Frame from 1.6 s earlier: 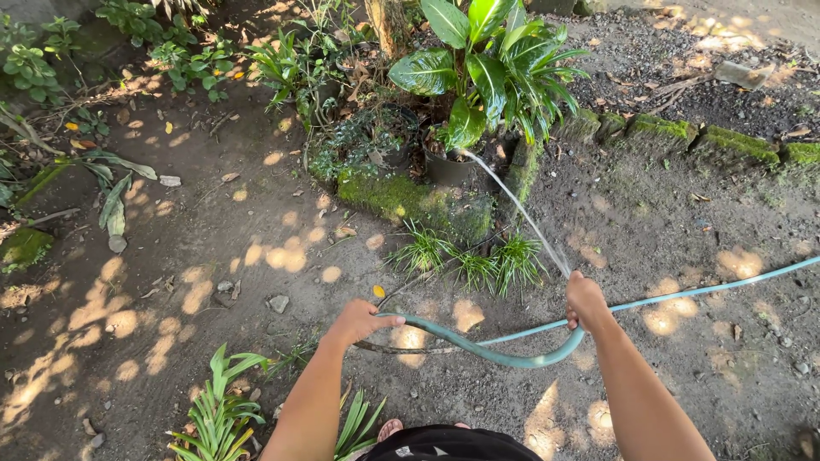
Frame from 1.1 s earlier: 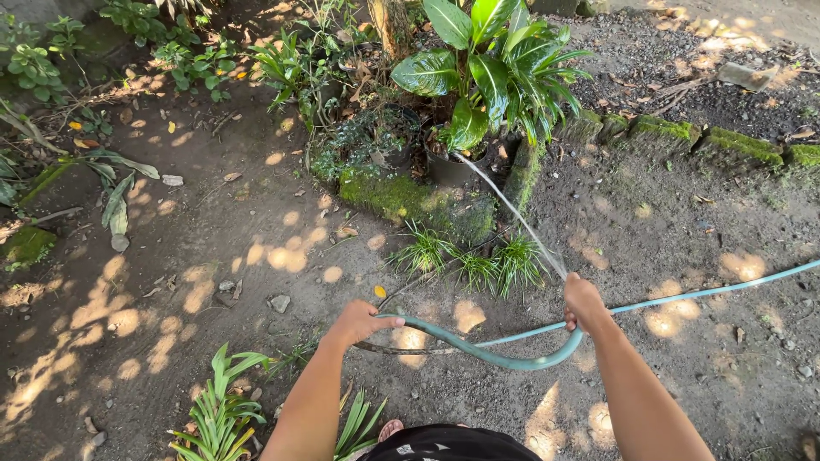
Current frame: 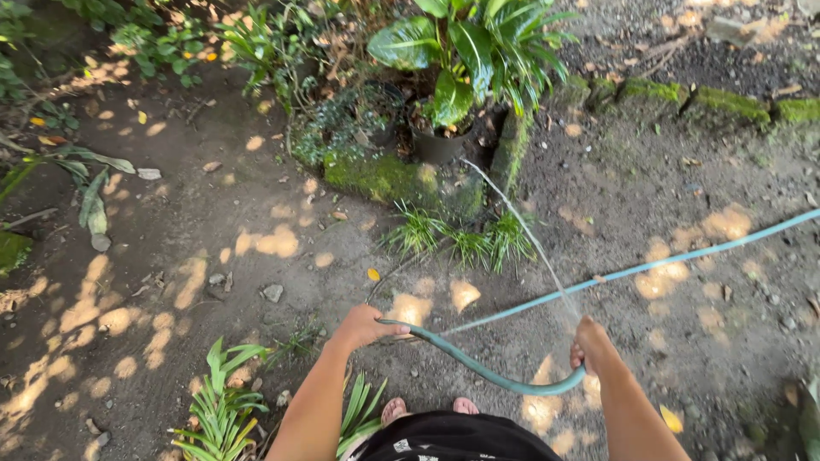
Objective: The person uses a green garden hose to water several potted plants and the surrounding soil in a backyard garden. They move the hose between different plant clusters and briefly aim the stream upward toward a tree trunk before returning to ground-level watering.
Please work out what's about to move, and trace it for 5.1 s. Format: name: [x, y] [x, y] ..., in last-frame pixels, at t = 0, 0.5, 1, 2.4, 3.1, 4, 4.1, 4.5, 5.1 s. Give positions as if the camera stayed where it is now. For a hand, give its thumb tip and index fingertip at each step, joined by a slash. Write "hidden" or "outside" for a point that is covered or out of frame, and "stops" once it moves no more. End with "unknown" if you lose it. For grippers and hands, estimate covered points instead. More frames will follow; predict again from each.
green garden hose: [495, 378] [500, 408] [501, 406] [490, 393] [519, 413] [530, 441] [530, 442] [528, 444] [530, 455]
left hand: [409, 323]/[374, 331] [422, 347]/[390, 343] [422, 340]/[388, 344] [413, 333]/[382, 336] [438, 346]/[398, 348] [446, 373]/[407, 369] [446, 373]/[405, 371] [444, 378]/[400, 372] [443, 379]/[401, 376]
right hand: [591, 322]/[571, 343] [604, 373]/[595, 391] [597, 364]/[584, 383] [600, 352]/[584, 371] [621, 357]/[604, 378] [628, 380]/[615, 402] [629, 380]/[614, 400] [631, 379]/[616, 403] [631, 387]/[621, 411]

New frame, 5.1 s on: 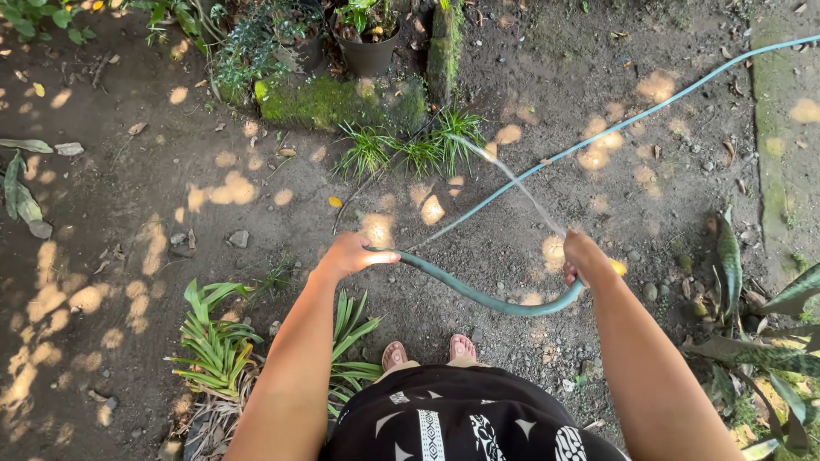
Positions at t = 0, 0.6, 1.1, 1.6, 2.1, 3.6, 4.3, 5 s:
green garden hose: [489, 301] [489, 303] [485, 302] [484, 306] [481, 308] [479, 310] [474, 307] [473, 309]
left hand: [399, 249]/[360, 255] [398, 252]/[360, 260] [396, 262]/[358, 265] [394, 266]/[357, 269] [388, 265]/[352, 269] [383, 268]/[345, 273] [378, 280]/[345, 288] [379, 282]/[343, 289]
right hand: [573, 232]/[567, 254] [575, 236]/[566, 259] [573, 233]/[565, 256] [572, 237]/[560, 260] [552, 233]/[548, 258] [546, 233]/[542, 259] [532, 221]/[531, 248] [529, 220]/[527, 246]

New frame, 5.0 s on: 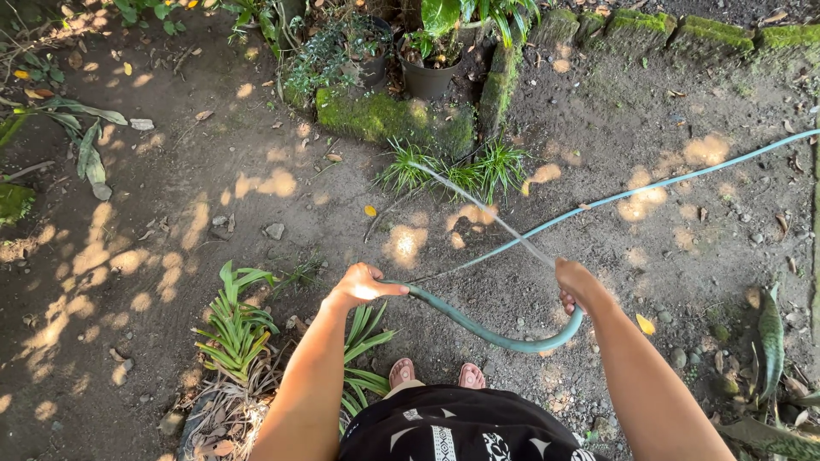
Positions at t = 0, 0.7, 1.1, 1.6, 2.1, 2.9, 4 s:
green garden hose: [492, 337] [495, 336] [494, 336] [494, 337] [495, 338] [430, 272] [321, 161]
left hand: [406, 293]/[370, 293] [406, 291]/[372, 294] [406, 292]/[374, 296] [405, 293]/[373, 297] [404, 293]/[374, 297] [337, 227]/[305, 237] [225, 126]/[190, 139]
right hand: [561, 259]/[555, 285] [564, 263]/[558, 287] [564, 261]/[557, 285] [564, 261]/[558, 286] [567, 263]/[559, 288] [517, 198]/[504, 222] [419, 121]/[406, 139]

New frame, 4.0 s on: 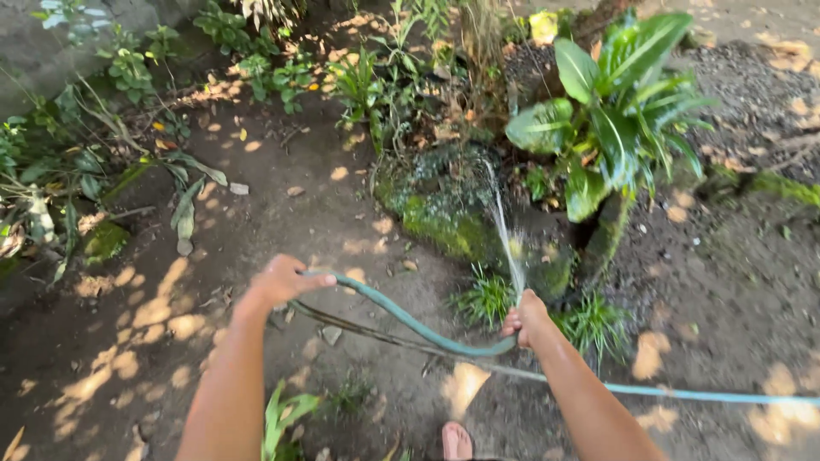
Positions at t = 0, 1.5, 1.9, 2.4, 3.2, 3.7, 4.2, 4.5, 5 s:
green garden hose: [418, 327] [362, 208] [380, 230] [356, 228] [349, 236] stops
left hand: [334, 279]/[296, 287] [297, 162]/[275, 169] [324, 190]/[303, 189] [310, 181]/[292, 181] [322, 192]/[303, 182] [328, 197]/[308, 184] stops
right hand: [530, 295]/[511, 311] [462, 219]/[445, 227] [484, 226]/[465, 238] [459, 230]/[443, 243] [436, 231]/[432, 245] [437, 230]/[427, 246] [430, 230]/[429, 245] [426, 226]/[419, 241] [427, 231]/[418, 247]

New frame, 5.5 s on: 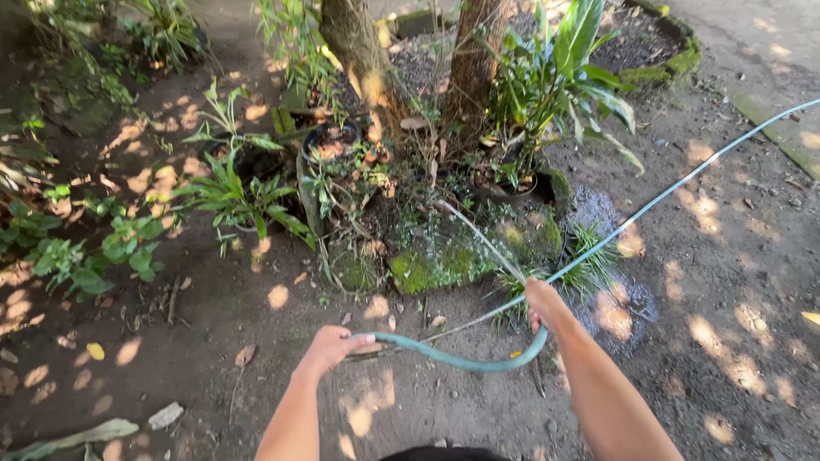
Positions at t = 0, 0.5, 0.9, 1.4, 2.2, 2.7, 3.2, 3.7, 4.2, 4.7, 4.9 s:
green garden hose: [456, 361] [458, 365] [457, 366] [460, 370] [461, 368] [460, 372] [454, 371] [464, 372] [467, 376] stops
left hand: [372, 342]/[348, 351] [372, 348]/[346, 359] [373, 350]/[345, 360] [374, 351]/[347, 362] [374, 354]/[347, 366] [372, 356]/[344, 368] [366, 361]/[340, 378] [374, 364]/[346, 380] stops
right hand: [533, 279]/[524, 302] [531, 284]/[526, 305] [532, 287]/[527, 307] [532, 288]/[524, 314] [537, 282]/[528, 302] [530, 285]/[523, 306] [518, 278]/[513, 301] [550, 288]/[539, 307] [556, 294]/[542, 316] stops

